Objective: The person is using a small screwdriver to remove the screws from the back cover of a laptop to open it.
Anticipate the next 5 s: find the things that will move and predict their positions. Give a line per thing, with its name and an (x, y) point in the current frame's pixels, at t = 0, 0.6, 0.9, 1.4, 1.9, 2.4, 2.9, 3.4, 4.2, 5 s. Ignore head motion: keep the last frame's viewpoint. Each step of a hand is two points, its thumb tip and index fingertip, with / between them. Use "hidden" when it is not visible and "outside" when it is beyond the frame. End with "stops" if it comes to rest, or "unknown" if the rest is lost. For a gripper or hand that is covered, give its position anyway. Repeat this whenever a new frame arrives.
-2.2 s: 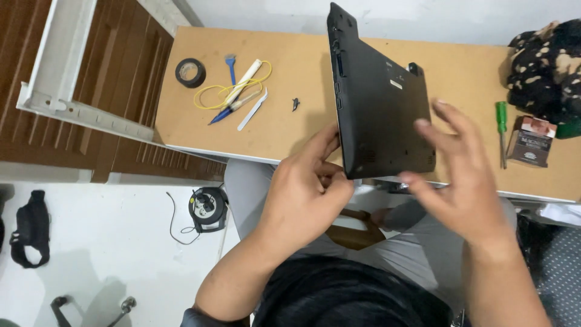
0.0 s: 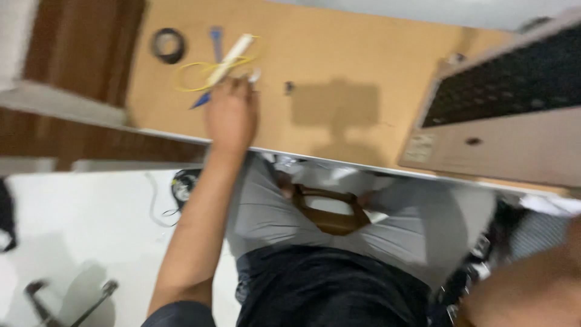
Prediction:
laptop base with keyboard: (504, 107) (559, 110) (570, 108) outside outside outside outside outside outside outside
curved silver tweezers: (253, 78) hidden hidden hidden (579, 206) (558, 199) (545, 202) (535, 205) (477, 203) (484, 188)
left hand: (254, 92)/(249, 81) (386, 172)/(400, 155) (492, 205)/(522, 176) (477, 197)/(533, 180) (512, 198)/(542, 179) (552, 189)/(550, 170) (520, 192)/(538, 161) (507, 215)/(513, 219) (456, 206)/(460, 219) (461, 197)/(475, 204)
right hand: (565, 183)/outside (565, 195)/outside (563, 195)/outside (560, 192)/outside (564, 192)/outside (558, 180)/outside (553, 187)/outside (526, 176)/outside (557, 184)/outside (529, 176)/outside

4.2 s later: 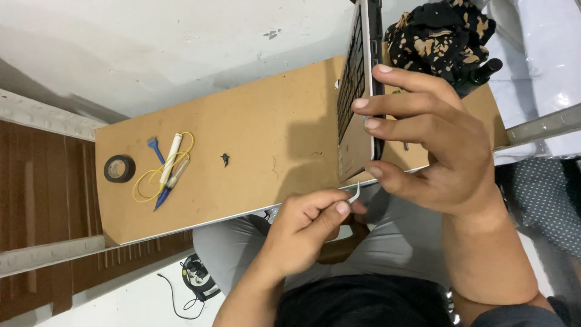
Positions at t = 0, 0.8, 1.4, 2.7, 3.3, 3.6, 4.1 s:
laptop base with keyboard: (360, 94) (356, 95) (365, 100) (364, 103) (383, 110) (424, 116) (339, 146)
curved silver tweezers: (353, 196) (353, 183) (341, 201) (333, 183) (343, 184) (351, 186) (298, 211)
left hand: (347, 204)/(364, 211) (350, 195)/(366, 194) (338, 206)/(348, 215) (330, 185)/(340, 195) (341, 188)/(352, 193) (350, 188)/(359, 191) (297, 214)/(307, 215)
right hand: (367, 166)/(372, 129) (351, 167)/(363, 132) (368, 170)/(382, 131) (363, 171)/(376, 131) (415, 182)/(428, 138) (476, 165)/(507, 160) (403, 171)/(419, 156)

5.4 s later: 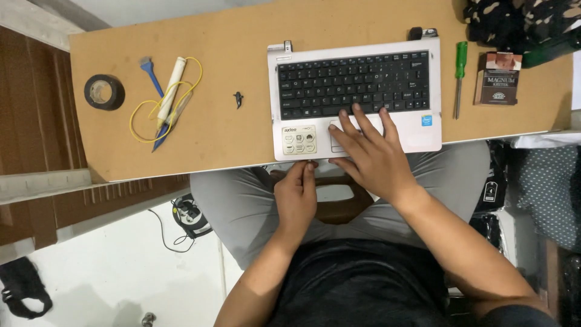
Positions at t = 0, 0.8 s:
laptop base with keyboard: (354, 98) (383, 99)
curved silver tweezers: (310, 163) (291, 171)
left hand: (307, 164)/(316, 165) (286, 183)/(287, 176)
right hand: (329, 158)/(327, 128) (392, 162)/(384, 137)

